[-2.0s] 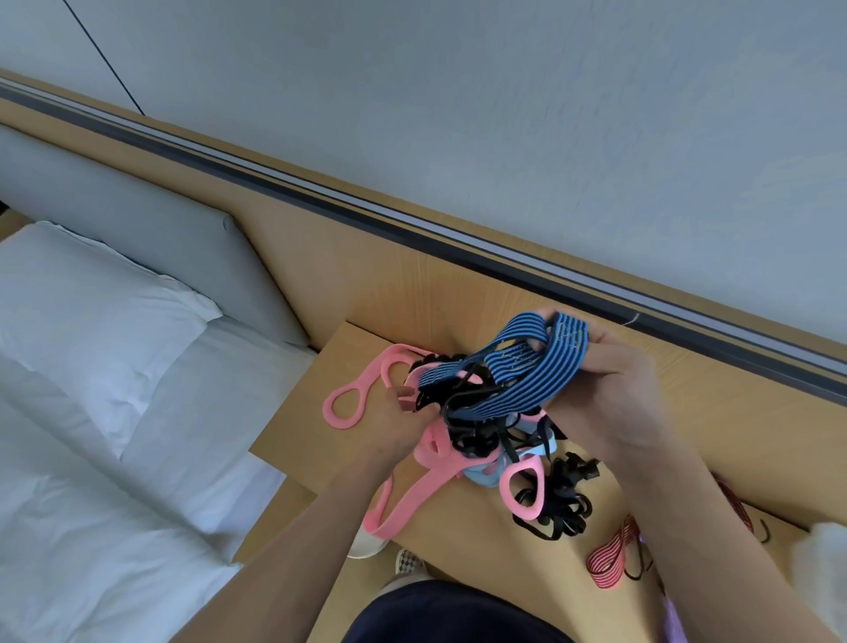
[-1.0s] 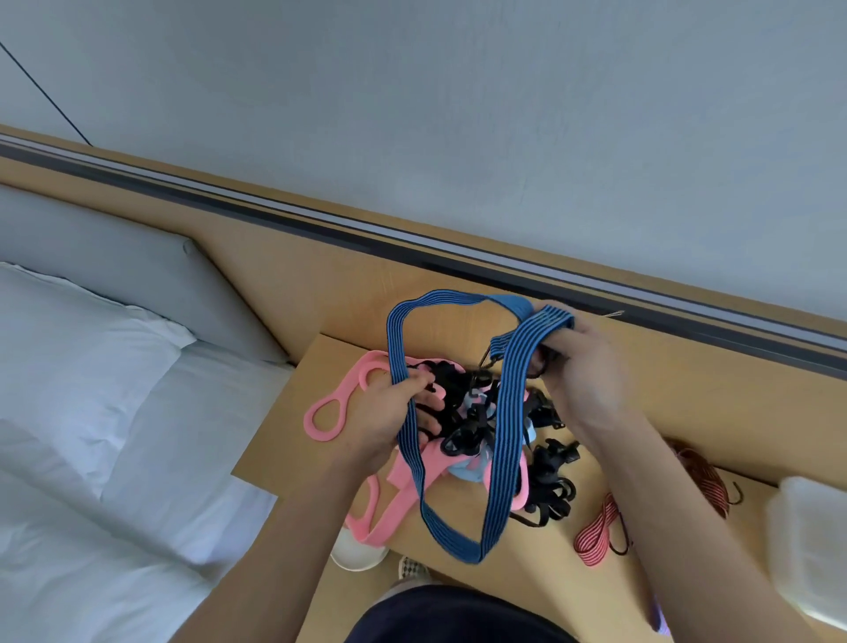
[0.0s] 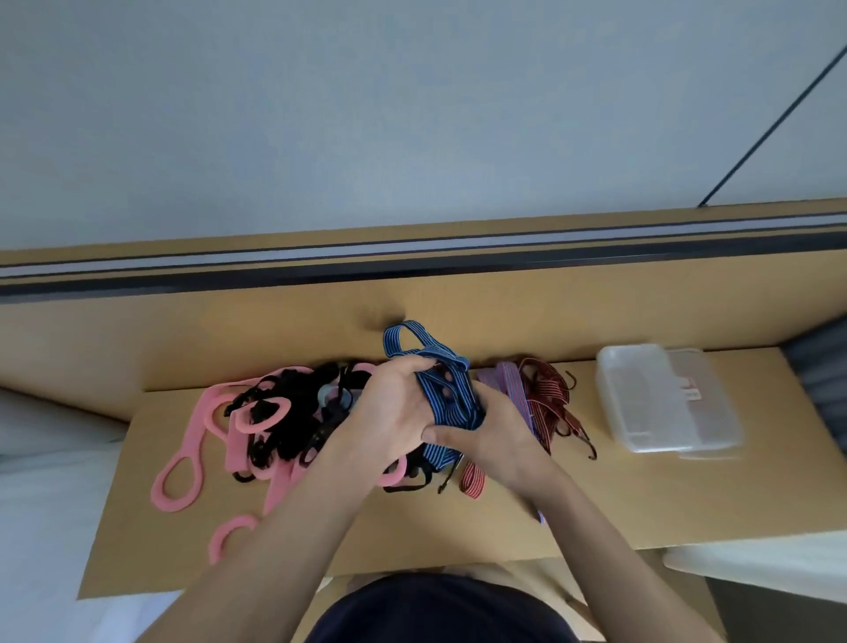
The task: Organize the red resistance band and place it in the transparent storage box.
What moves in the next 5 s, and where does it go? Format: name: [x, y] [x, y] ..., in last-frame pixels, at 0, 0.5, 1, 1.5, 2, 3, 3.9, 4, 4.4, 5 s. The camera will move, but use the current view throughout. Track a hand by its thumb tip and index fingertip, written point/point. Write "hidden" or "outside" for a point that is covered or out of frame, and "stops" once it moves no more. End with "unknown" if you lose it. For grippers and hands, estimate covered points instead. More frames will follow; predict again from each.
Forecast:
blue striped bungee strap: [446, 395] [537, 370] [535, 394] [497, 400] [467, 457] stops
black strap bundle with hooks: [416, 469] [416, 469] [416, 469] [416, 469] [404, 441] [386, 393] [407, 439] [400, 443] [366, 422] [309, 423]
pink resistance bands: [228, 444] [228, 444] [228, 444] [250, 451] [248, 462] [236, 457] stops
left hand: [433, 362]/[463, 365] [411, 408]/[426, 401] [342, 454]/[360, 448] [361, 473]/[363, 458] [334, 467]/[347, 451] [321, 446]/[325, 433] [363, 425]/[345, 414] [342, 422]/[331, 413] [286, 394]/[288, 375] [289, 367]/[302, 345]
right hand: [421, 436]/[434, 404] [519, 413]/[527, 410] [531, 427]/[552, 424] [528, 422]/[540, 387] [407, 462]/[408, 417] [389, 380]/[392, 384] [397, 433]/[405, 426] [395, 439]/[403, 430] [373, 423]/[387, 396] [308, 396]/[312, 401]

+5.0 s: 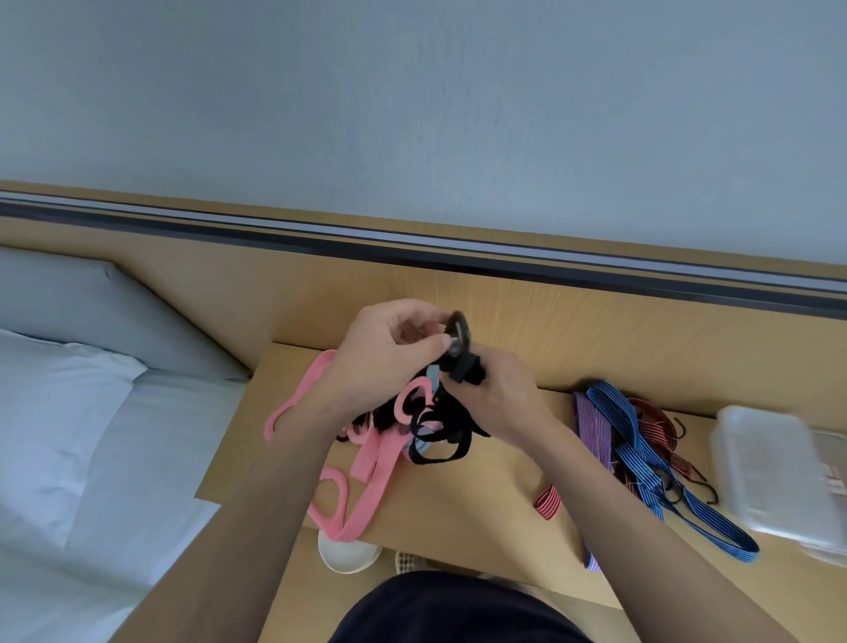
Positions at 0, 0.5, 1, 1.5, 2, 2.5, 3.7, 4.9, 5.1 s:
black strap bundle with hooks: [453, 391] [468, 367] [472, 332] [519, 320] [562, 316] [524, 342] [492, 342] [458, 333] [449, 317]
pink resistance bands: [371, 448] [339, 410] [331, 405] [341, 416] [368, 446] stops
light blue resistance band: [429, 411] [429, 411] [413, 372] [412, 403] [432, 431] stops
left hand: [441, 339]/[455, 322] [415, 439]/[423, 429] [440, 393]/[439, 399] [373, 412]/[382, 403] [474, 386]/[464, 352] [427, 326]/[421, 341] [426, 293]/[418, 340] [438, 220]/[460, 237] [433, 210]/[459, 217]
right hand: [442, 371]/[444, 375] [474, 340]/[485, 354] [480, 286]/[472, 297] [535, 275]/[525, 290] [555, 255]/[545, 281] [535, 315]/[539, 317] [492, 313]/[495, 321] [459, 303]/[456, 290] [439, 295]/[459, 265]

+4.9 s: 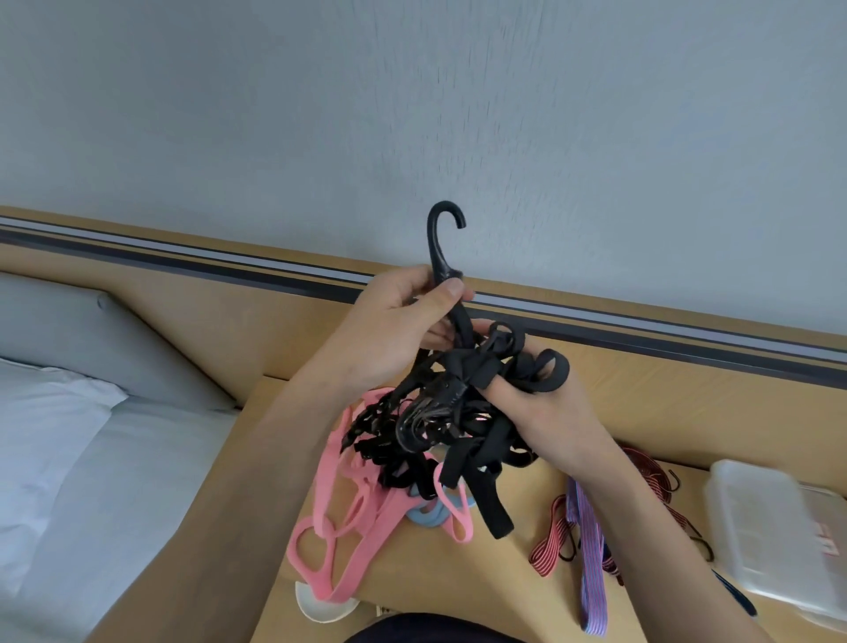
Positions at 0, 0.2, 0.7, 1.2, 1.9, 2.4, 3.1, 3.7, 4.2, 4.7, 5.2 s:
black strap bundle with hooks: [470, 398] [460, 380] [431, 372] [420, 372] [425, 390] [523, 388] [593, 396] [506, 437] [499, 464] [492, 472] [500, 485]
black elastic strap bundle: [393, 451] [393, 451] [393, 451] [391, 450] [383, 445] [387, 419] [387, 419] [387, 419] [387, 419] [394, 429] [359, 445]
pink resistance bands: [364, 497] [364, 497] [364, 497] [364, 497] [364, 497] [338, 466] [357, 477] [320, 475] [340, 468] [339, 438] [339, 438]
light blue resistance band: [434, 510] [434, 510] [434, 510] [434, 510] [434, 510] [446, 476] [474, 456] [411, 469] [443, 457] [433, 464] [414, 466]
left hand: [450, 281]/[471, 297] [446, 271]/[471, 280] [368, 328]/[390, 325] [364, 457]/[363, 426] [345, 427]/[355, 431] [431, 458]/[432, 450] [482, 496]/[471, 450] [418, 457]/[410, 411] [451, 471]/[442, 440] [368, 472]/[372, 450] [359, 467]/[352, 469]
right hand: [469, 364]/[465, 349] [448, 354]/[468, 323] [426, 354]/[454, 378] [422, 360]/[420, 350] [431, 379]/[418, 362] [527, 376]/[522, 362] [584, 388]/[597, 373] [509, 440]/[513, 419] [493, 464]/[528, 448] [485, 462]/[521, 425] [422, 480]/[416, 435]

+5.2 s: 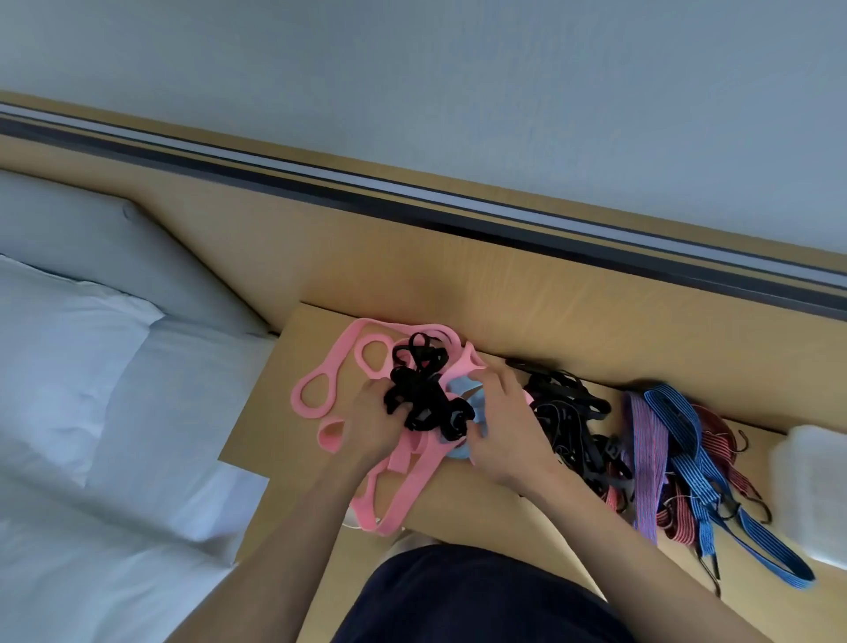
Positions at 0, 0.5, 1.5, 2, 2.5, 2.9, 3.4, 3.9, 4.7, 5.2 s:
black strap bundle with hooks: [569, 424] [569, 424] [569, 424] [569, 424] [569, 424] [569, 424] [569, 424] [569, 424] [532, 436] [517, 433]
black elastic strap bundle: [426, 391] [413, 407] [632, 350] [692, 342] [624, 372] [609, 383] [631, 369] [583, 405] [547, 404] [532, 397]
pink resistance bands: [384, 444] [384, 444] [383, 388] [396, 395] [396, 395] [396, 395] [396, 395] [398, 407] stops
light blue resistance band: [466, 408] [491, 392] [468, 412] [489, 420] [489, 420] [489, 420] [444, 398] [452, 398] [448, 342] [403, 326]
left hand: [403, 403]/[397, 405] [412, 430]/[437, 413] [441, 424]/[440, 395] [487, 418]/[490, 411] [441, 393]/[454, 390] [497, 378]/[512, 375] [525, 392]/[532, 366] [502, 461]/[496, 387] [426, 351]/[428, 332] [397, 364]/[397, 317]
right hand: [473, 423]/[468, 377] [423, 429]/[417, 404] [601, 323]/[598, 355] [707, 293]/[667, 302] [631, 383]/[616, 333] [573, 377]/[592, 398] [599, 369]/[620, 363] [566, 429]/[601, 378] [542, 439]/[553, 384] [530, 436]/[540, 384]

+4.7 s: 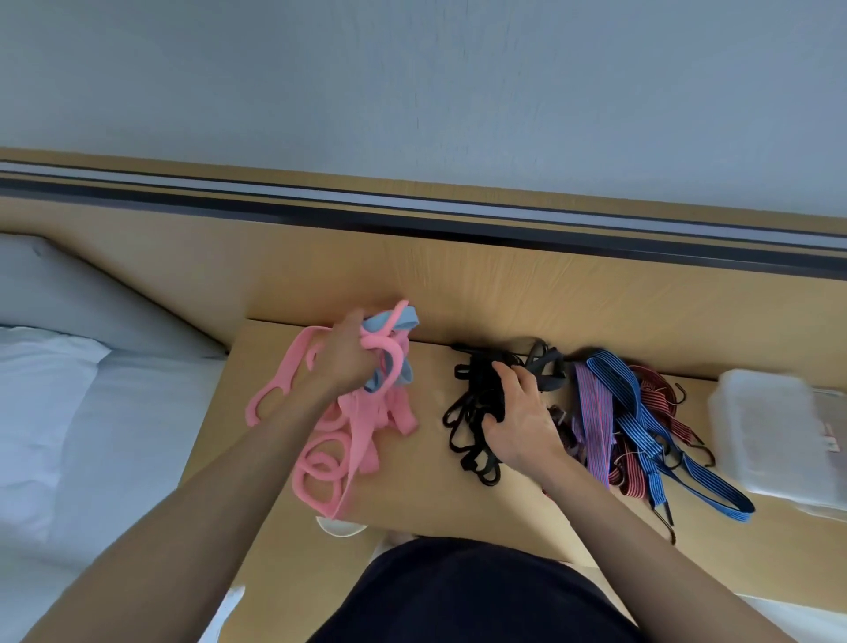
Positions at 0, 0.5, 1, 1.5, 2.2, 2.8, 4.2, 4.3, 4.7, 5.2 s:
blue striped bungee strap: [641, 427] [641, 427] [641, 427] [641, 427] [641, 427] [641, 427] [511, 404] [515, 406] [528, 404] [528, 404]
black strap bundle with hooks: [479, 418] [469, 417] [469, 417] [477, 416] [442, 411] [432, 402] [420, 400] stops
black elastic strap bundle: [492, 384] [480, 380] [480, 380] [492, 384] [453, 381] [447, 375] [439, 375] stops
pink resistance bands: [355, 404] [351, 407] [349, 404] [349, 389] [334, 380] [335, 390] [320, 399] stops
light blue resistance band: [393, 338] [345, 329] [336, 366] [336, 366] [320, 344] [321, 363] stops
purple striped bungee strap: [594, 418] [594, 418] [594, 418] [594, 418] [594, 418] [594, 418] [495, 444] [496, 447] [490, 395] [490, 395]
red striped resistance band: [655, 408] [655, 408] [655, 408] [655, 408] [655, 408] [655, 408] [537, 381] [543, 382] [551, 382] [551, 382]
left hand: [370, 350]/[369, 331] [339, 367]/[336, 320] [343, 456]/[275, 423] [368, 428]/[341, 421] [349, 423]/[328, 400] [350, 437]/[303, 407] [499, 465]/[505, 415] [494, 466]/[500, 413] [524, 507]/[529, 439] [548, 485]/[534, 421]
right hand: [490, 419]/[496, 365] [480, 418]/[485, 367] [476, 419]/[483, 366] [485, 424]/[514, 368] [468, 442]/[471, 369] [468, 431]/[482, 376] [507, 441]/[527, 395] [516, 447]/[534, 397] [576, 487]/[600, 433] [545, 486]/[562, 422]

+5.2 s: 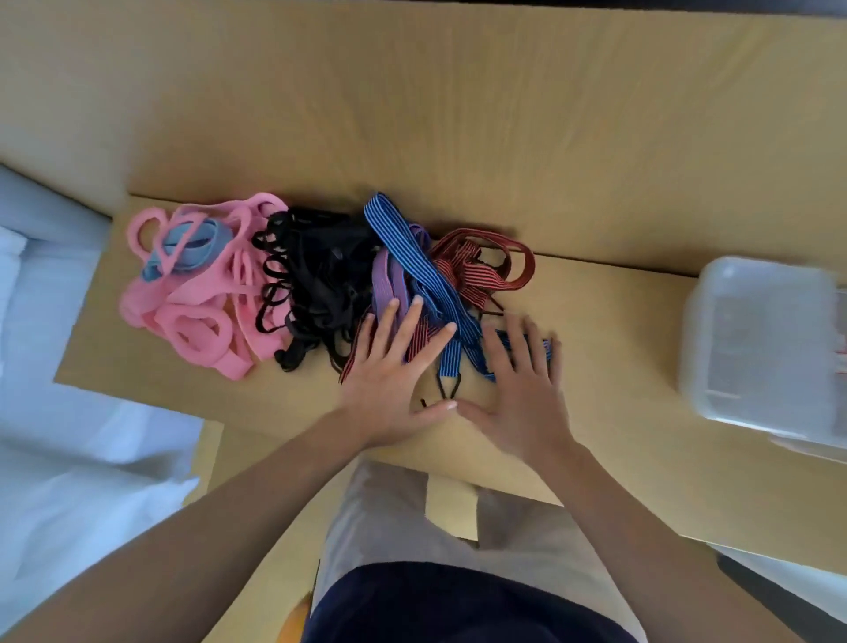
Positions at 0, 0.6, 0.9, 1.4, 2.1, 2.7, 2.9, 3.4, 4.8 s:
blue striped bungee strap: [437, 292] [437, 292] [437, 292] [437, 292] [445, 304] [449, 310] [438, 321] [508, 321] [591, 230]
left hand: [454, 398]/[445, 321] [444, 380]/[448, 321] [448, 392]/[450, 330] [445, 385]/[445, 326] [421, 342]/[420, 314] [427, 317]/[425, 311] [397, 291]/[400, 299] [553, 265]/[542, 257] [648, 149]/[689, 156]
right hand: [452, 398]/[489, 325] [457, 388]/[488, 326] [457, 390]/[481, 328] [459, 389]/[491, 335] [474, 386]/[487, 349] [517, 355]/[503, 369] [523, 358]/[514, 367] [502, 401]/[502, 381] [668, 228]/[694, 159]

